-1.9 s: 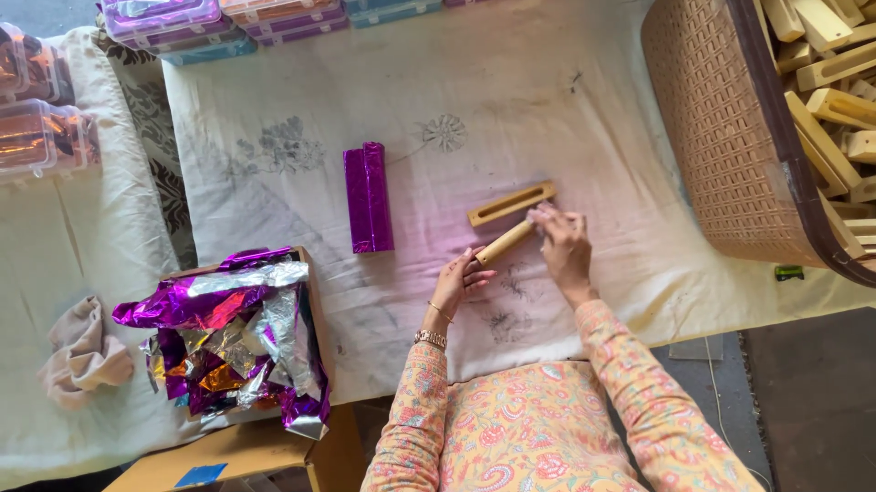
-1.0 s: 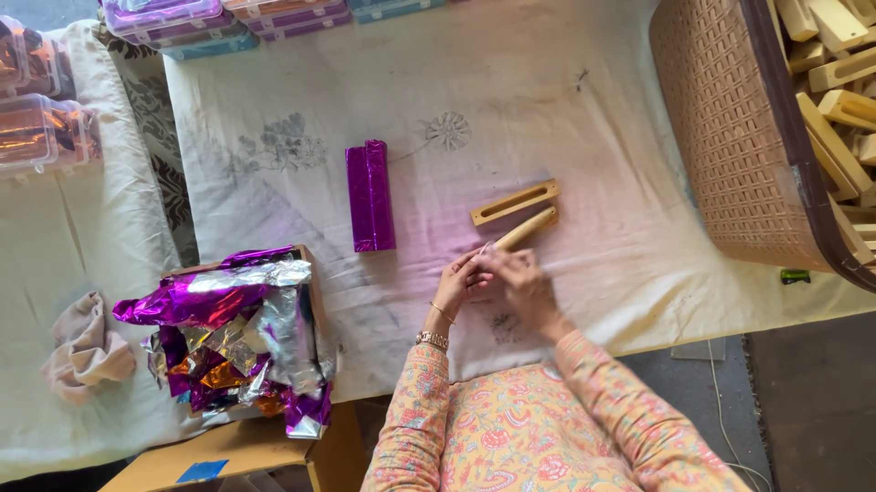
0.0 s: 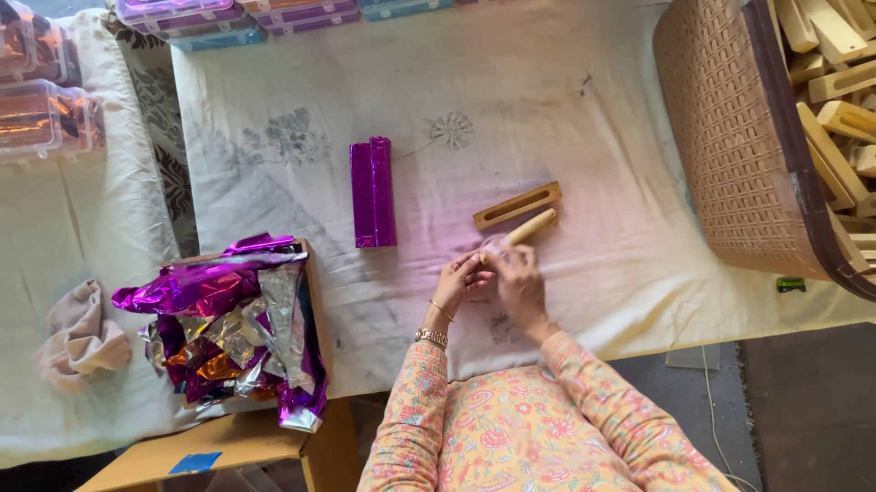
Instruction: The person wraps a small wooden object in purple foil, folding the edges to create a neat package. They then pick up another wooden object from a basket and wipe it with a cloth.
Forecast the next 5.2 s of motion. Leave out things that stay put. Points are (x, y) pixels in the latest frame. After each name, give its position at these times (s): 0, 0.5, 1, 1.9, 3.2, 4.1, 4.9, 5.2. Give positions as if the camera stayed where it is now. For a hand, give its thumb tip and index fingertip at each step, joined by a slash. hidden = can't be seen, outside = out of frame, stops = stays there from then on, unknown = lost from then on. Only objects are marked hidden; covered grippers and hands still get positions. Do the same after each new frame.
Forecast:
small white and purple cloth: (497, 247) (517, 238) (531, 228) (493, 253) (492, 257) (531, 232) (498, 257) (551, 225)
right hand: (504, 266)/(489, 247) (521, 259)/(505, 240) (534, 250)/(518, 232) (501, 274)/(487, 256) (501, 280)/(484, 262) (535, 257)/(519, 236) (507, 278)/(492, 259) (549, 243)/(536, 224)

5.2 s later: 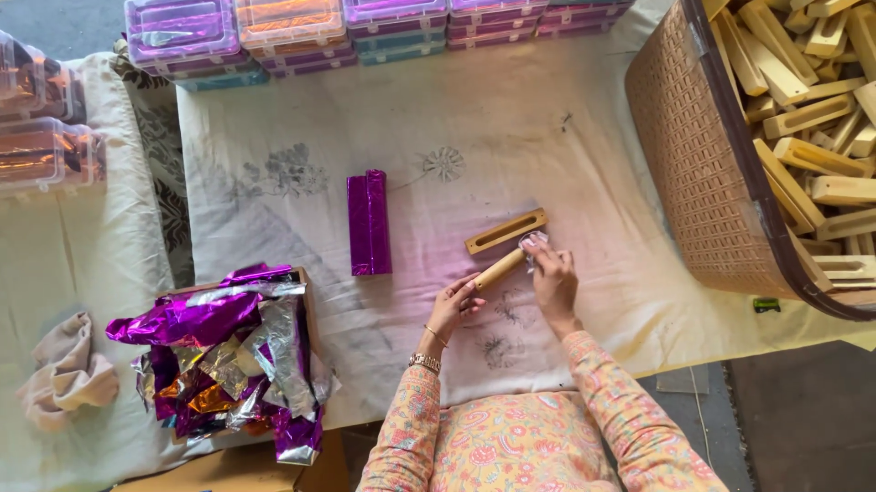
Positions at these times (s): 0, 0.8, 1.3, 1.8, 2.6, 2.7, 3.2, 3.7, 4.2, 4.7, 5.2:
small white and purple cloth: (534, 245) (498, 264) (523, 251) (552, 254) (504, 276) (532, 255) (522, 276) (511, 263) (505, 266) (492, 278) (489, 282)
left hand: (470, 282)/(478, 274) (467, 282)/(475, 275) (467, 279)/(476, 274) (485, 284)/(486, 272) (489, 299)/(473, 262) stops
right hand: (533, 262)/(520, 244) (506, 285)/(492, 266) (527, 271)/(514, 254) (556, 261)/(557, 236) (511, 290)/(501, 278) (531, 270)/(524, 260) (525, 275)/(520, 265) (522, 279)/(508, 259) (521, 283)/(502, 268) (513, 292)/(494, 275) (508, 304)/(487, 282)

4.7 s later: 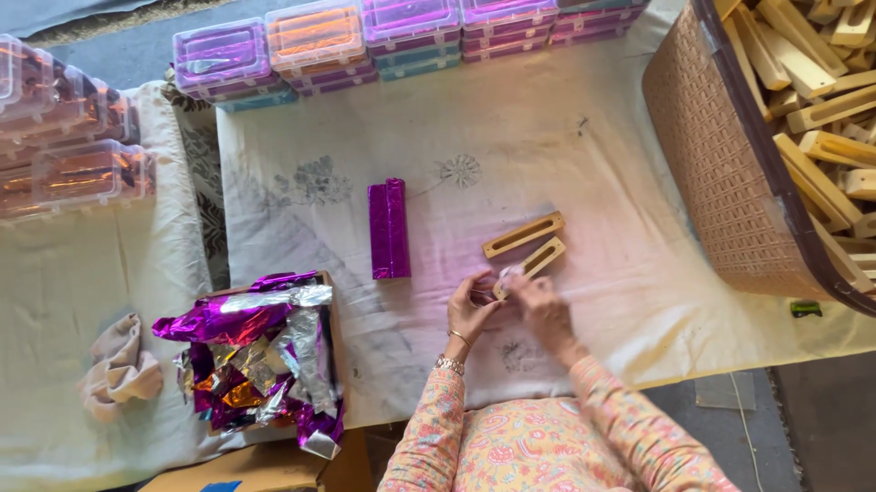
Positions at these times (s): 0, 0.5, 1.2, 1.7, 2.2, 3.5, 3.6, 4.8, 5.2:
small white and purple cloth: (508, 279) (505, 282) (546, 255) (539, 257) (530, 267) (571, 260) (538, 279) (506, 276) (544, 250)
left hand: (504, 301)/(489, 269) (506, 300)/(494, 269) (509, 300)/(495, 269) (510, 300)/(494, 269) (509, 300)/(493, 268) (504, 279)/(508, 279) stops
right hand: (530, 293)/(510, 275) (525, 304)/(502, 282) (545, 277)/(534, 258) (546, 276)/(532, 261) (533, 285)/(520, 270) (577, 269)/(569, 248) (548, 289)/(537, 267) (531, 293)/(507, 274) (551, 267)/(534, 250)

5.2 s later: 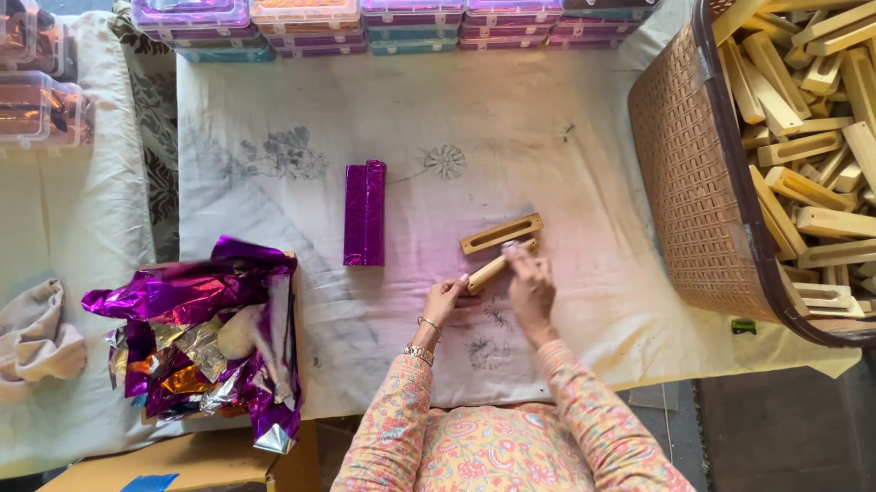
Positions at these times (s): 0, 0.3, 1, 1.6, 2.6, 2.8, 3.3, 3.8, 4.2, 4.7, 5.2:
slotted wooden block: (501, 264) (499, 261) (499, 263) (495, 265) (513, 256) (516, 258) (515, 259) (503, 274) (501, 288) (504, 294) (588, 220)
small white and purple cloth: (513, 251) (510, 250) (513, 254) (523, 248) (548, 248) (479, 277) (481, 277) (552, 263) (529, 318) (547, 328) (575, 306)
left hand: (464, 274)/(472, 281) (462, 274)/(472, 282) (462, 276)/(471, 284) (459, 274)/(469, 282) (482, 291)/(472, 254) (482, 293)/(470, 252) (480, 292)/(463, 251) (474, 295)/(459, 261) (474, 291)/(460, 264) (460, 266)/(448, 246) (405, 260)/(416, 250)
right hand: (518, 269)/(503, 251) (521, 268)/(505, 251) (516, 271)/(503, 250) (527, 264)/(513, 242) (543, 266)/(544, 249) (495, 292)/(488, 279) (493, 286)/(488, 276) (553, 257)/(548, 249) (531, 289)/(519, 294) (538, 305)/(531, 310) (587, 281)/(578, 279)

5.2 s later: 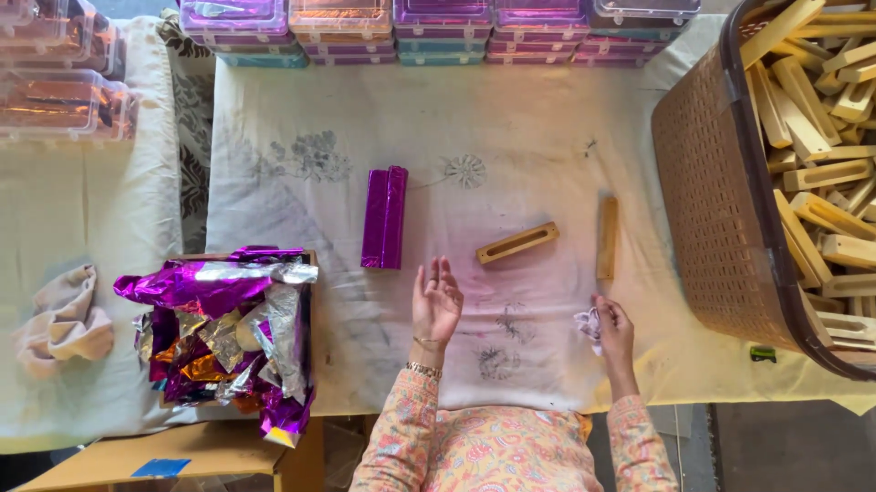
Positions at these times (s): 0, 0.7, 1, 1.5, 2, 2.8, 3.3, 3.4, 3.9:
slotted wooden block: (517, 242) (521, 275) (523, 278) (524, 276) (525, 280) (525, 272) (522, 284) (519, 274) (518, 282)
small white and purple cloth: (589, 325) (540, 292) (507, 285) (496, 293) (525, 279) (518, 275) (526, 279) (523, 269) (526, 271)
left hand: (421, 270)/(433, 260) (498, 308)/(462, 258) (493, 307)/(462, 258) (492, 308)/(464, 259) (512, 235)/(534, 169) (431, 228)/(320, 187) (842, 346)/(857, 199) outside (526, 301)/(530, 265)
right hand: (601, 301)/(592, 299) (537, 295)/(549, 286) (513, 294)/(513, 280) (504, 299)/(503, 288) (523, 283)/(525, 275) (519, 279)/(521, 273) (523, 283)/(524, 274) (523, 279)/(524, 271) (525, 282)/(529, 262)

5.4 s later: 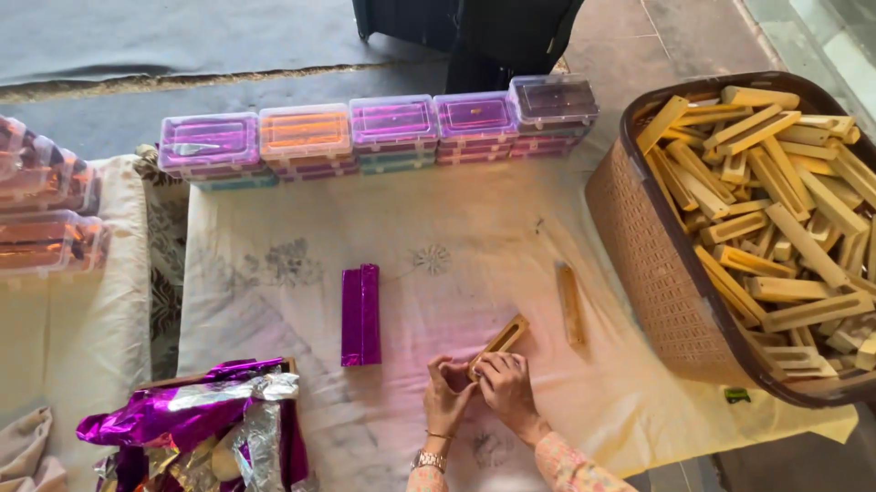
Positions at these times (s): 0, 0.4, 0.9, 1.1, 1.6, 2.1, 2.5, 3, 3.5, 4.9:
small white and purple cloth: (478, 366) (478, 363) (479, 358) (480, 357) (505, 337) (482, 341) (501, 314) (501, 315) (480, 341) (485, 345)
left hand: (478, 380)/(448, 355) (478, 382)/(454, 355) (477, 383)/(464, 358) (477, 380)/(464, 353) (464, 360)/(468, 359) (460, 365)/(466, 370) stops
right hand: (481, 373)/(481, 362) (488, 362)/(490, 354) (503, 360)/(501, 347) (496, 372)/(489, 354) (512, 352)/(510, 333) (496, 364)/(478, 340) (511, 334)/(494, 316) (510, 332)/(493, 315) (499, 358)/(480, 342) (496, 358)/(481, 343)

